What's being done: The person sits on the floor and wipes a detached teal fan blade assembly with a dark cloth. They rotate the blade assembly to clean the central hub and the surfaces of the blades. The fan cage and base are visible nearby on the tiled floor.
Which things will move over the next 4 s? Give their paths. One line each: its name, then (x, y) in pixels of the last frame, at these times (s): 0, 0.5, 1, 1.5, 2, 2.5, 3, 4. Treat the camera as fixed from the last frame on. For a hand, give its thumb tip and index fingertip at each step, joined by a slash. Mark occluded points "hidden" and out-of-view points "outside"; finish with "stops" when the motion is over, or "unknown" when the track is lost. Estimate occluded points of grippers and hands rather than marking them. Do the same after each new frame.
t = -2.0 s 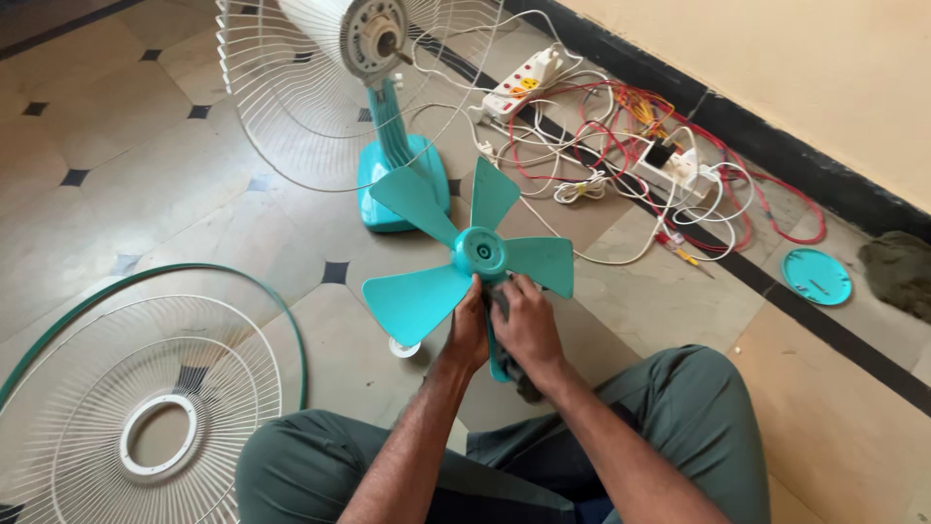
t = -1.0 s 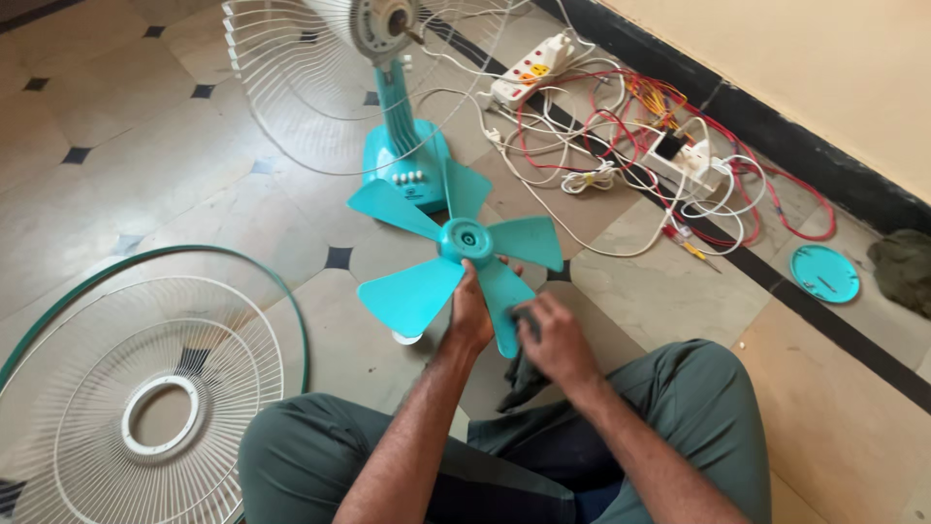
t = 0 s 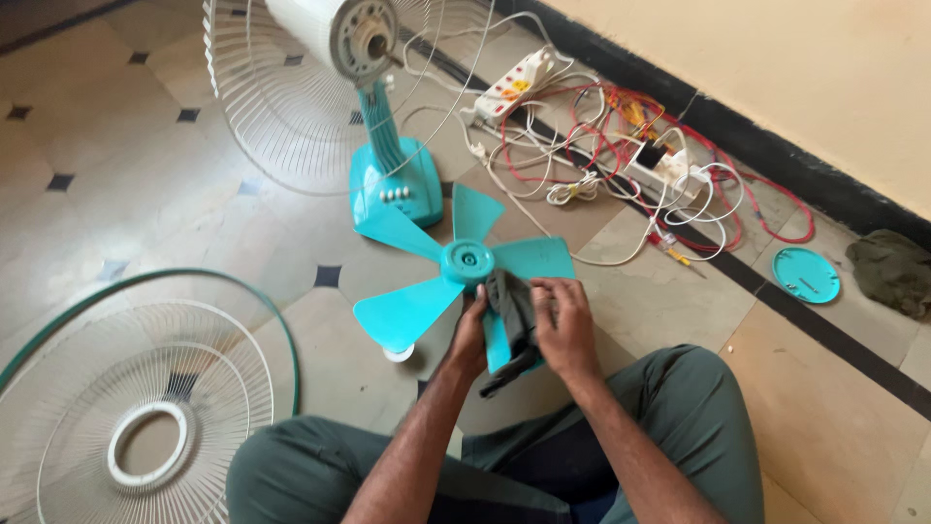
teal fan blade assembly: (468, 262) (462, 258) (477, 253) (485, 261) (491, 271) (516, 255) (520, 251) (481, 270)
dark cloth: (514, 326) (566, 271) (510, 321) (526, 322) (511, 328) (519, 311) (519, 317) (502, 348)
left hand: (480, 285)/(494, 270) (477, 283)/(487, 271) (485, 298)/(486, 284) (507, 323)/(497, 299) (499, 307)/(504, 308) (512, 311)/(503, 324) (512, 305)/(500, 303) (492, 283)/(491, 280)
right hand: (532, 293)/(537, 279) (583, 251)/(597, 251) (508, 324)/(516, 286) (520, 307)/(538, 279) (514, 312)/(531, 303) (526, 288)/(539, 294) (529, 304)/(537, 304) (503, 303)/(507, 288)

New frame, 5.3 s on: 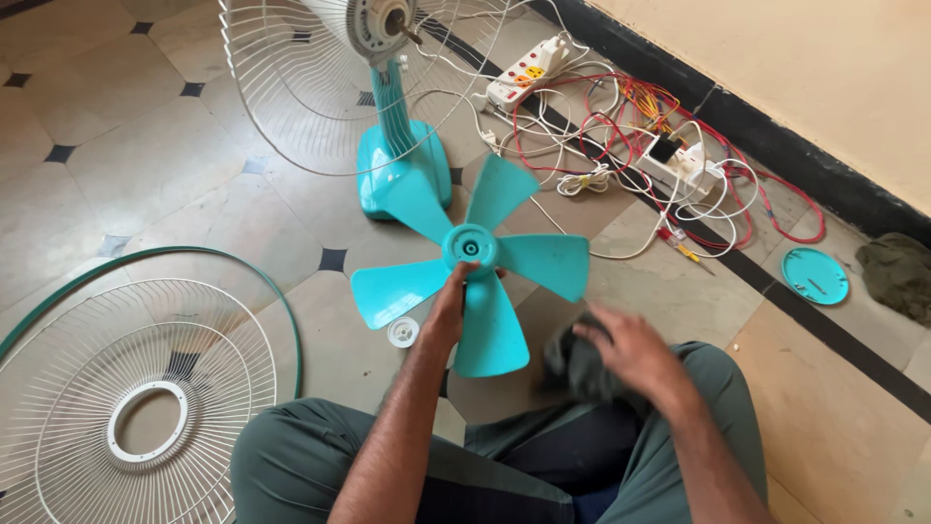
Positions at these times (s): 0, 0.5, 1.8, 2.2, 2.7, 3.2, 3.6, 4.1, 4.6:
teal fan blade assembly: (470, 249) (494, 266) (500, 260) (495, 256) (479, 261) (476, 261) (440, 251) (465, 256) (461, 257)
dark cloth: (585, 361) (526, 301) (526, 303) (522, 317) (524, 369) (518, 342) (548, 374) (504, 292) (499, 323)
left hand: (475, 265)/(498, 273) (500, 280)/(498, 295) (507, 287)/(515, 274) (490, 270)/(499, 272) (471, 267)/(473, 269) (467, 266)/(478, 262) (439, 258)/(455, 258) (451, 268)/(486, 264) (441, 265)/(481, 256)
right hand: (580, 331)/(585, 315) (532, 300)/(552, 280) (540, 303)/(536, 274) (520, 284)/(527, 311) (518, 331)/(519, 320) (505, 300)/(509, 296) (556, 345)/(568, 337) (495, 343)/(478, 304) (499, 372)/(482, 352)

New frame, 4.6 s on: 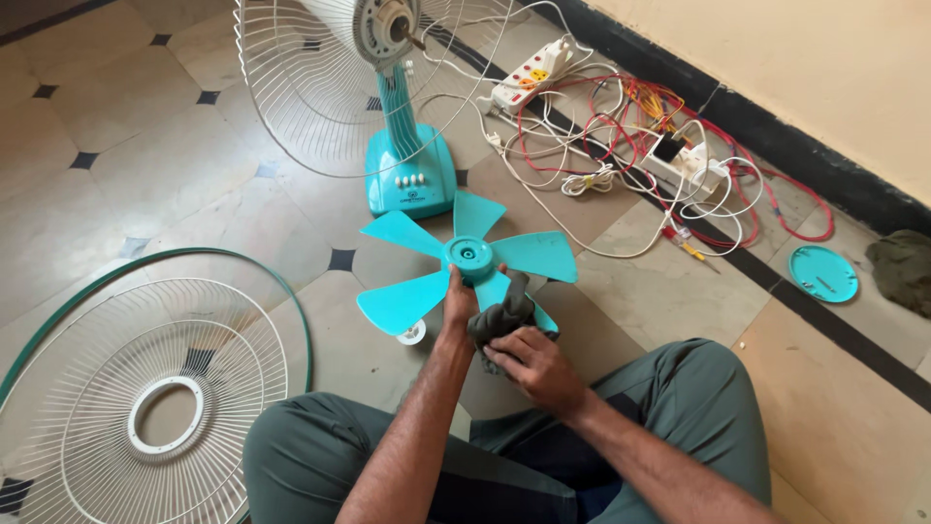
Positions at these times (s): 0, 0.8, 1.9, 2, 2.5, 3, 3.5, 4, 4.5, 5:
teal fan blade assembly: (468, 256) (458, 251) (476, 261) (476, 262) (489, 247) (490, 250) (487, 252) (502, 254) (495, 260) (495, 258)
dark cloth: (503, 320) (504, 333) (505, 348) (507, 352) (512, 309) (552, 293) (526, 296) (542, 298) (538, 295) (530, 300)
left hand: (449, 263)/(488, 255) (441, 263)/(478, 254) (459, 268)/(493, 267) (459, 268)/(489, 264) (470, 262)/(508, 259) (471, 263)/(505, 260) (480, 268)/(500, 270) (501, 273)/(507, 268) (496, 276)/(496, 269) (511, 280)/(505, 272)
right hand: (503, 369)/(486, 348) (487, 362)/(493, 313) (512, 364)/(514, 361) (511, 369)/(515, 368) (520, 319)/(515, 289) (545, 286)/(536, 289) (530, 293)/(508, 299) (538, 281)/(512, 284) (533, 307)/(529, 293) (527, 298)/(524, 293)

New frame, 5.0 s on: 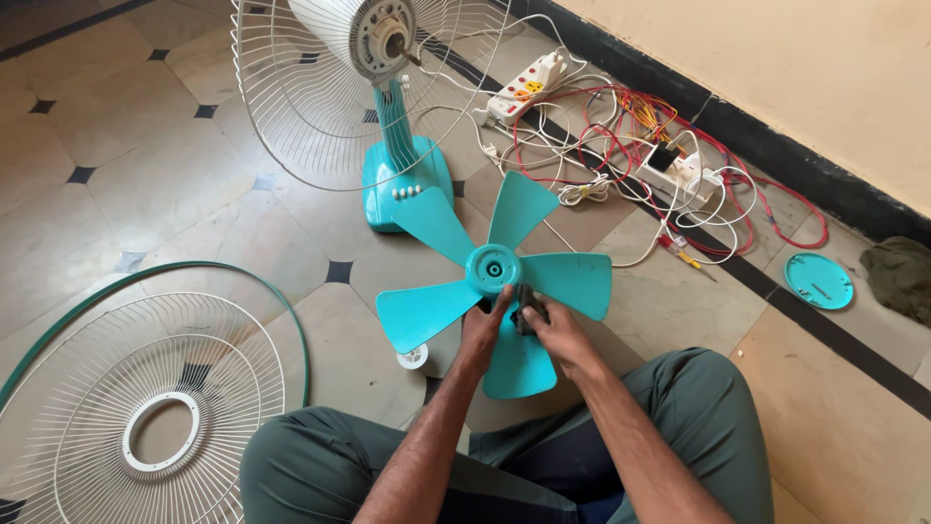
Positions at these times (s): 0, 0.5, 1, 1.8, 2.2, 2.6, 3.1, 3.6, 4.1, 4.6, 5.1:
teal fan blade assembly: (493, 269) (473, 263) (476, 262) (504, 270) (519, 273) (507, 266) (495, 268) (498, 266) (501, 266) (497, 264) (479, 259)
dark cloth: (528, 310) (530, 365) (528, 353) (567, 267) (559, 279) (542, 283) (545, 308) (553, 304) (535, 332) (527, 337) (503, 318)
left hand: (509, 291)/(503, 282) (491, 283)/(480, 277) (495, 282)/(482, 276) (517, 291)/(508, 283) (517, 294)/(516, 293) (519, 301)/(525, 283) (510, 289)/(510, 278) (510, 291)/(514, 285) (517, 296)/(519, 287) (511, 303)/(515, 296) (491, 291)/(511, 282)
right hand: (526, 309)/(523, 303) (524, 363)/(536, 349) (514, 334)/(524, 328) (551, 283)/(569, 249) (560, 280)/(567, 265) (543, 283)/(560, 291) (598, 264)/(557, 272) (575, 272)/(564, 269) (559, 297)/(560, 286) (536, 312)/(549, 290) (510, 326)/(515, 315)

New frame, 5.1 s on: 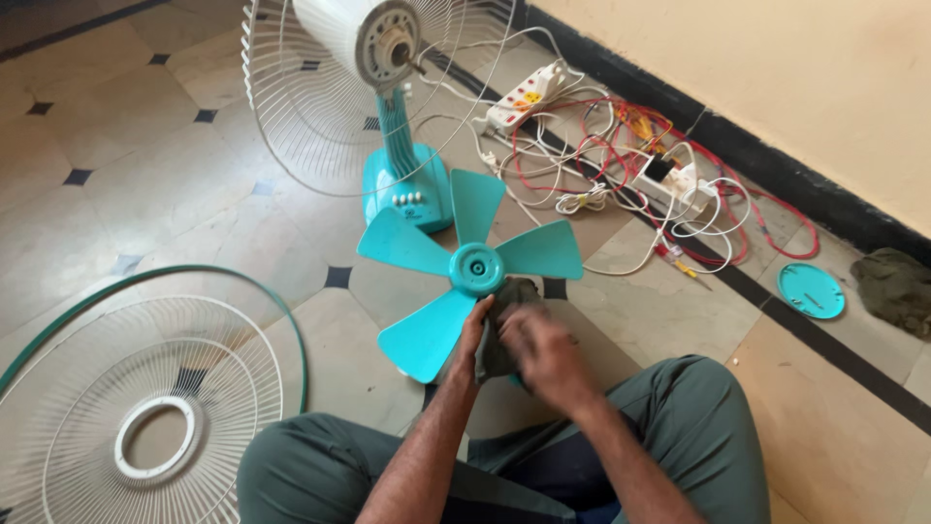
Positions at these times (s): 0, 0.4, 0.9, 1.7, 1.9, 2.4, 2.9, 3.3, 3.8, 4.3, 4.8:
teal fan blade assembly: (477, 269) (498, 279) (485, 280) (477, 278) (476, 277) (480, 274) (469, 281) (460, 273) (476, 274) (494, 279) (486, 275)
dark cloth: (502, 327) (518, 356) (515, 373) (501, 365) (505, 377) (522, 368) (523, 322) (503, 350) (524, 311) (560, 349) (519, 324)
left hand: (489, 301)/(509, 293) (501, 298)/(525, 300) (481, 290)/(516, 298) (473, 288)/(504, 295) (472, 287)/(506, 297) (478, 285)/(507, 291) (461, 289)/(506, 294) (449, 283)/(496, 287) (480, 287)/(517, 285) (508, 293)/(527, 305) (501, 291)/(514, 289)
right hand: (508, 335)/(513, 325) (521, 313)/(529, 295) (528, 319)/(533, 330) (521, 317)/(528, 331) (527, 329)/(538, 346) (531, 323)/(542, 319) (501, 353)/(496, 322) (494, 363)/(495, 343) (498, 346)/(503, 311) (509, 330)/(524, 304) (511, 326)/(529, 295)

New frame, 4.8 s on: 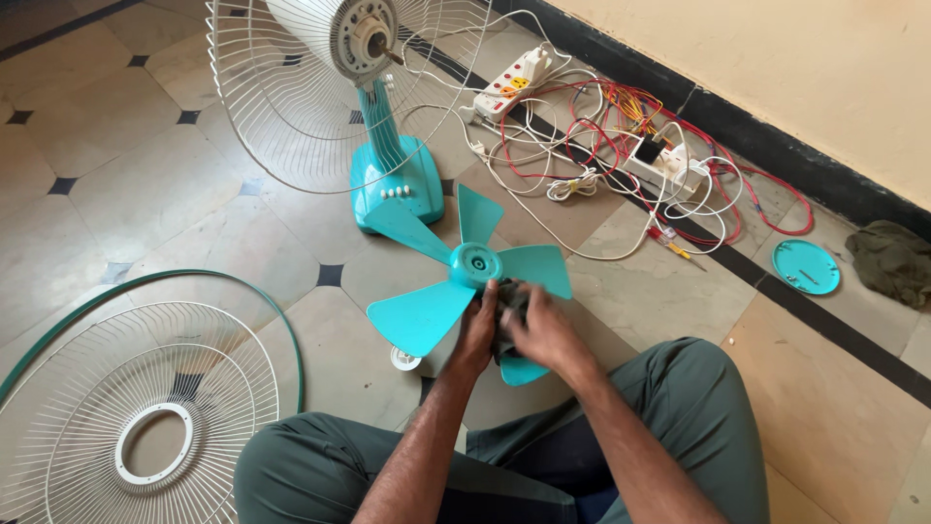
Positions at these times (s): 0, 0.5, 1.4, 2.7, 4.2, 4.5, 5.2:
teal fan blade assembly: (476, 266) (484, 268) (478, 269) (483, 267) (482, 262) (478, 263) (455, 261)
dark cloth: (511, 314) (515, 332) (507, 327) (515, 325) (521, 356) (510, 339) (507, 355)
left hand: (491, 282)/(504, 280) (491, 283)/(498, 282) (488, 285)/(508, 286) (493, 286)/(503, 281) (494, 282)/(507, 277) (494, 285)/(499, 279) (474, 278)/(479, 268)
right hand: (503, 317)/(520, 285) (502, 306)/(515, 277) (511, 297)/(519, 296) (531, 289)/(534, 284) (530, 338)/(544, 337) (513, 317)/(536, 328) (522, 340)/(542, 347)

